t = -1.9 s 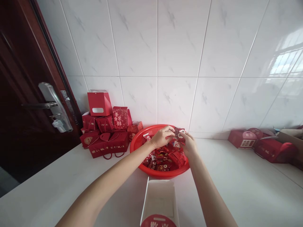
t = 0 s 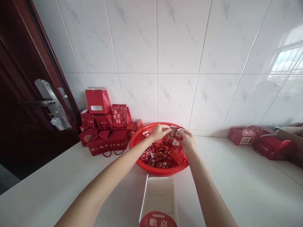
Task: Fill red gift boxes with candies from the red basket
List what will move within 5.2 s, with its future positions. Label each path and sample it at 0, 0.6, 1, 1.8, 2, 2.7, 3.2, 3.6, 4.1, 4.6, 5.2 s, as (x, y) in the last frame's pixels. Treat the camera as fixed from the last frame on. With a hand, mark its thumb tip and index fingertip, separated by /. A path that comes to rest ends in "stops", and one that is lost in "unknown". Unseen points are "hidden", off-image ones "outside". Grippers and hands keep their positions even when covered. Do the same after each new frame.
left hand: (173, 129)/(171, 134) (174, 131)/(173, 135) (159, 144)/(157, 142) (160, 154)/(162, 151) (163, 150)/(160, 150) (160, 150)/(158, 150) (157, 162)/(158, 157) (162, 152)/(161, 151) (164, 154)/(160, 152) (168, 143)/(163, 146) (172, 139)/(166, 143)

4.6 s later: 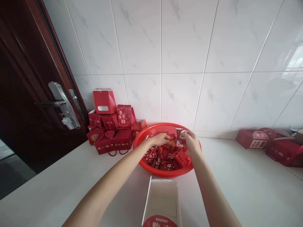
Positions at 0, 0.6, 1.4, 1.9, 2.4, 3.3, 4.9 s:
left hand: (172, 144)/(167, 146) (177, 140)/(170, 143) (178, 141)/(170, 144) (169, 138)/(166, 141) (171, 145)/(169, 143) (176, 134)/(169, 139) (161, 149)/(158, 148)

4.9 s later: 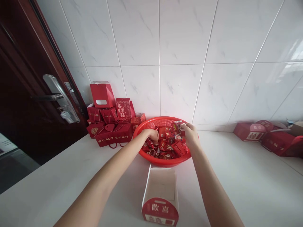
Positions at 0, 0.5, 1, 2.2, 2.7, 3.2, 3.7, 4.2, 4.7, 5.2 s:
left hand: (160, 142)/(157, 141) (159, 150)/(160, 145) (167, 133)/(163, 136) (161, 139)/(160, 142) (166, 154)/(160, 149) (163, 137)/(162, 132) (158, 155)/(165, 150) (162, 140)/(167, 137) (166, 161)/(167, 156) (167, 147)/(166, 144)

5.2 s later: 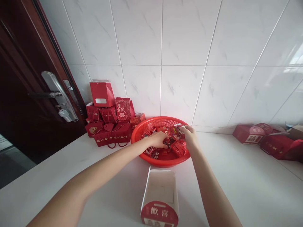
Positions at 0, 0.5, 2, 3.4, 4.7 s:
left hand: (167, 149)/(165, 145) (161, 157)/(164, 154) (154, 160)/(159, 163) (161, 132)/(165, 130) (159, 132)/(158, 131)

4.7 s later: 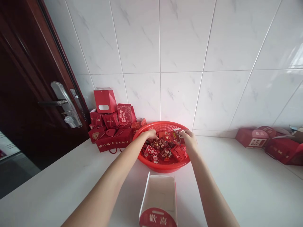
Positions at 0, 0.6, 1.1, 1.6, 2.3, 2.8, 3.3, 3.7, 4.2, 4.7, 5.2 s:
bunch of wrapped candies: (178, 134) (178, 134) (177, 135) (180, 146) (175, 149) (178, 149) (178, 151) (181, 150) (182, 148) (185, 150) (172, 166)
red candy with round white label: hidden (161, 132) (158, 137) (168, 144) (165, 143) (164, 145) (164, 147) (166, 146) (164, 143) (166, 146) (156, 158)
left hand: (160, 137)/(159, 136) (165, 130)/(163, 133) (156, 141)/(159, 139) (169, 148)/(168, 137) (166, 147)/(166, 137) (165, 150)/(165, 138) (163, 154)/(164, 140) (160, 143)/(166, 140) (157, 140)/(162, 137) (158, 144)/(164, 140) (154, 159)/(158, 160)
right hand: (179, 132)/(180, 133) (179, 132)/(180, 132) (176, 129)/(177, 131) (175, 136)/(178, 139) (170, 136)/(170, 139) (167, 144)/(172, 139) (168, 145)/(170, 144) (170, 143)/(174, 141) (171, 143)/(176, 143) (174, 147)/(182, 143) (163, 182)/(163, 168)

